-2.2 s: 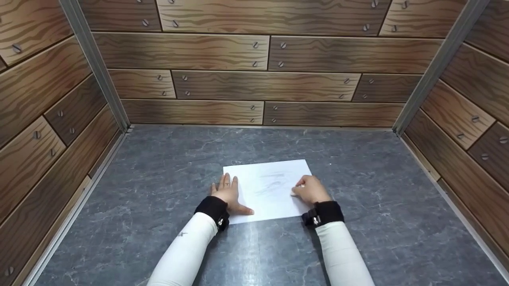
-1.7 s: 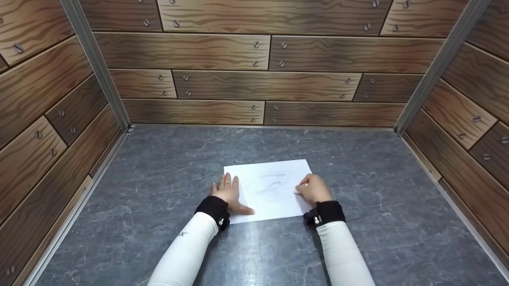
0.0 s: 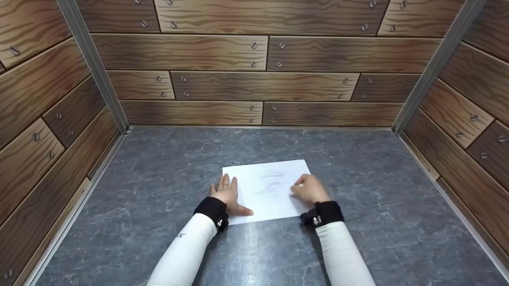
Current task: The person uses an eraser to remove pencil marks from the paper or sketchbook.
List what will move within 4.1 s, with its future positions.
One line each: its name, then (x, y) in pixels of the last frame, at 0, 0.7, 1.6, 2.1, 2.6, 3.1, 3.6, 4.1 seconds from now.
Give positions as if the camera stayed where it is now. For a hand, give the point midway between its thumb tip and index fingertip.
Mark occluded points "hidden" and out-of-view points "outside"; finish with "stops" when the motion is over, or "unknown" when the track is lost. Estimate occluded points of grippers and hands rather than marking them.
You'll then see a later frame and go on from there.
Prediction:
small white eraser with dark sleeve: (293, 194) hidden (275, 196) (281, 195) (272, 196) (257, 200) (251, 201) (247, 201)

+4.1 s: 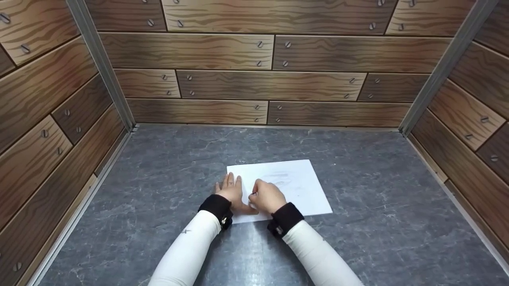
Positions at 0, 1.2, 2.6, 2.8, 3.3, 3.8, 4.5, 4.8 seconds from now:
small white eraser with dark sleeve: (251, 200) (261, 200) (270, 200) (260, 202) (266, 200) (280, 198) (269, 198) (275, 197)
right hand: (262, 198) (271, 199) (278, 197) (270, 199) (275, 198) (286, 196) (278, 195) (283, 195)

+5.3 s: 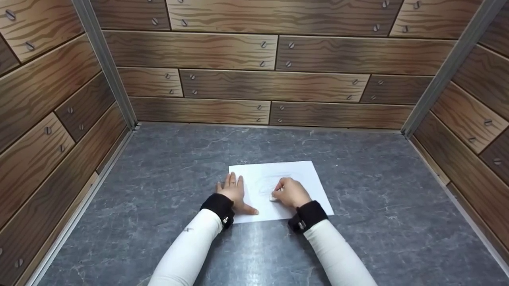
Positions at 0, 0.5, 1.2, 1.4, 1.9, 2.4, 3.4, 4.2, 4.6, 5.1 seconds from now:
small white eraser with dark sleeve: (274, 199) (269, 198) (276, 196) (272, 195) (279, 194) (287, 193) (289, 193) (279, 197) (276, 196) (273, 198)
right hand: (283, 196) (278, 195) (284, 194) (280, 194) (286, 192) (292, 191) (295, 191) (289, 194) stops

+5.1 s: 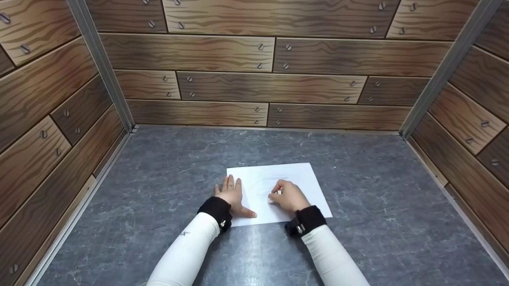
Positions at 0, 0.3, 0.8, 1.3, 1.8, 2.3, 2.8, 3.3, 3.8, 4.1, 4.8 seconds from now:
small white eraser with dark sleeve: (271, 200) (289, 195) (288, 195) (293, 196) (295, 196) (251, 203) (257, 200) (252, 201) (256, 196) (254, 197) (250, 198)
right hand: (283, 196) (294, 193) (294, 193) (298, 194) (301, 194) (263, 202) (266, 204) (263, 204) stops

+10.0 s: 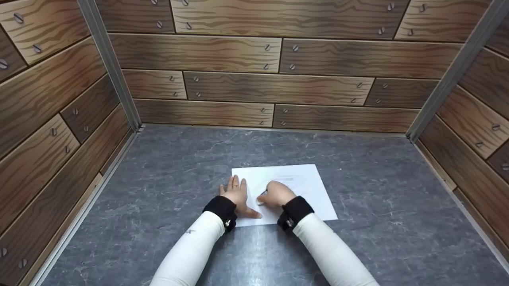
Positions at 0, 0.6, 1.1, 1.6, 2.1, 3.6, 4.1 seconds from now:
small white eraser with dark sleeve: (262, 197) (269, 196) (262, 196) (258, 195) (268, 197) (274, 198) (274, 196)
right hand: (271, 202) (277, 202) (272, 201) (268, 200) (277, 202) (284, 202) (286, 200)

